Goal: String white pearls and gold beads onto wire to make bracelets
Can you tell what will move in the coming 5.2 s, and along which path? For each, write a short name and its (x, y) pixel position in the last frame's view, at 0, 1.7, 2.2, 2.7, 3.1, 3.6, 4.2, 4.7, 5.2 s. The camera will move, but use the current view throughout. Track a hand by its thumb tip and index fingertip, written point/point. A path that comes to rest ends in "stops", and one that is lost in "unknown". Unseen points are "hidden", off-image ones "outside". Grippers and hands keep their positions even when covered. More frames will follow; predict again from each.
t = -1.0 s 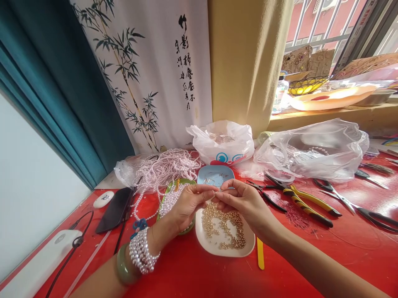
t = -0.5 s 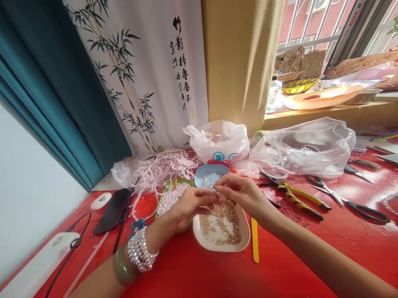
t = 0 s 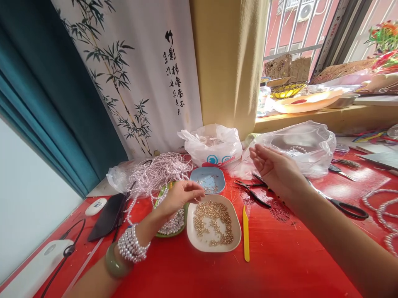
thin beading wire: (250, 150) (248, 152) (262, 143) (259, 142) (253, 146) (245, 150) stops
right hand: (257, 147)/(257, 147) (250, 152)/(248, 153) (262, 145)/(262, 146) (260, 144)/(259, 145) (253, 148)/(253, 149) (247, 155)/(247, 155) stops

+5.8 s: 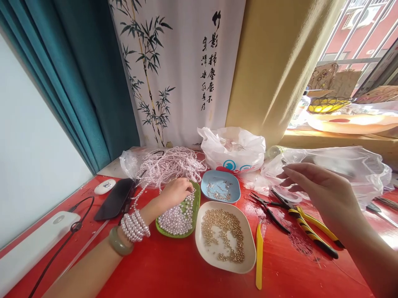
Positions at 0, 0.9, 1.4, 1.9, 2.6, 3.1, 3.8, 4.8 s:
thin beading wire: (283, 167) (284, 167) (280, 168) (278, 170) (255, 181) (226, 206) (228, 213) (226, 212)
left hand: (188, 192)/(193, 193) (188, 191)/(192, 195) (193, 188)/(197, 191) (204, 205)/(210, 209) (189, 192)/(194, 194) (225, 207)/(222, 205) (226, 211)/(223, 208) (227, 214)/(222, 210)
right hand: (285, 171)/(283, 171) (286, 171)/(284, 170) (283, 172)/(281, 172) (280, 173)/(278, 173) (260, 184)/(256, 186) (233, 209)/(230, 213) (232, 216)/(230, 222) (229, 216)/(224, 220)

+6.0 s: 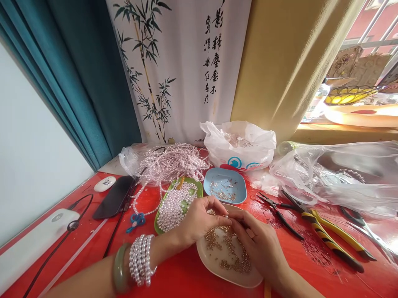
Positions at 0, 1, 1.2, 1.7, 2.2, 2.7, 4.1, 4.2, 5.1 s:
thin beading wire: (229, 217) (229, 210) (229, 214) (239, 205) (240, 205) (254, 192) (231, 216) (231, 216) (227, 210)
left hand: (236, 224)/(225, 215) (226, 209)/(224, 214) (228, 209)/(227, 214) (225, 225)/(231, 229) (225, 234)/(227, 234) (223, 230)/(228, 234) (229, 213)/(229, 212) (230, 213)/(230, 212) (224, 205)/(224, 198)
right hand: (233, 219)/(226, 219) (239, 219)/(228, 219) (234, 218)/(225, 218) (245, 205)/(241, 210) (246, 207)/(242, 212) (261, 196)/(257, 198) (234, 222)/(236, 234) (234, 223)/(237, 234) (233, 216)/(228, 221)

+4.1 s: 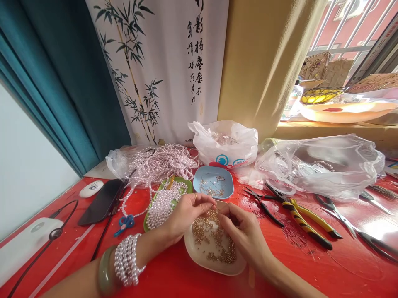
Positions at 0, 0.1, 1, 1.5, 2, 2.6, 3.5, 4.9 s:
thin beading wire: (218, 209) (218, 209) (213, 203) (219, 205) (219, 204) (219, 205) (222, 201) (216, 211)
left hand: (215, 206)/(216, 205) (216, 206)/(216, 205) (210, 199)/(211, 193) (178, 192)/(184, 193) (194, 207)/(199, 210) (178, 202)/(184, 202) (211, 204)/(211, 201) (218, 213)/(215, 211)
right hand: (220, 214)/(222, 225) (220, 215)/(223, 225) (219, 209)/(215, 215) (221, 205)/(220, 211) (223, 206)/(220, 206) (224, 208)/(219, 209) (227, 206)/(223, 210) (218, 214)/(214, 218)

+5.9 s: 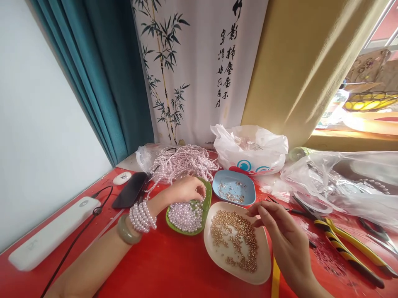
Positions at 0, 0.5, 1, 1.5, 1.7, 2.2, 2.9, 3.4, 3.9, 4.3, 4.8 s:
thin beading wire: (255, 206) (256, 205) (252, 206) (250, 208) (249, 208) (246, 208) (243, 213) (240, 220) (240, 219) (243, 218) (243, 219)
left hand: (202, 200)/(204, 199) (201, 203)/(203, 203) (210, 202)/(213, 203) (223, 214)/(225, 220) (224, 215)/(223, 219) (218, 210)/(222, 217) (222, 216)/(221, 220) (238, 211)/(234, 211) (237, 212)/(235, 213) (224, 207)/(226, 210) (218, 227)/(223, 229)
right hand: (259, 209)/(254, 211) (260, 209)/(254, 210) (256, 211)/(252, 215) (255, 212)/(250, 216) (254, 212)/(249, 216) (253, 213)/(248, 218) (248, 216)/(244, 220) (244, 224)/(244, 235) (246, 226)/(246, 236) (246, 219)/(247, 232) (247, 220)/(246, 231)

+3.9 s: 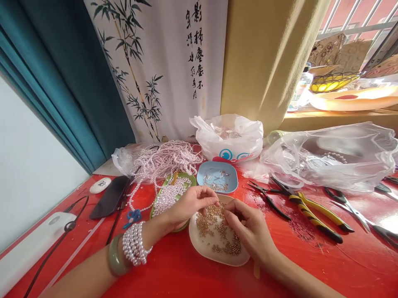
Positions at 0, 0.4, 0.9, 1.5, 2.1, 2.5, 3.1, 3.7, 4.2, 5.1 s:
left hand: (219, 201)/(217, 202) (208, 197)/(210, 200) (203, 217)/(209, 219) (201, 217)/(207, 220) (201, 211)/(208, 215) (206, 218)/(209, 222) (221, 204)/(218, 206) (221, 203)/(217, 205) (218, 206)/(218, 198) (179, 195)/(182, 195)
right hand: (228, 213)/(228, 222) (228, 206)/(229, 217) (228, 207)/(228, 217) (227, 207)/(227, 217) (227, 207)/(226, 216) (227, 208)/(226, 218) (227, 214)/(228, 224) (226, 215)/(228, 225) (221, 210)/(218, 217) (222, 209)/(218, 204)

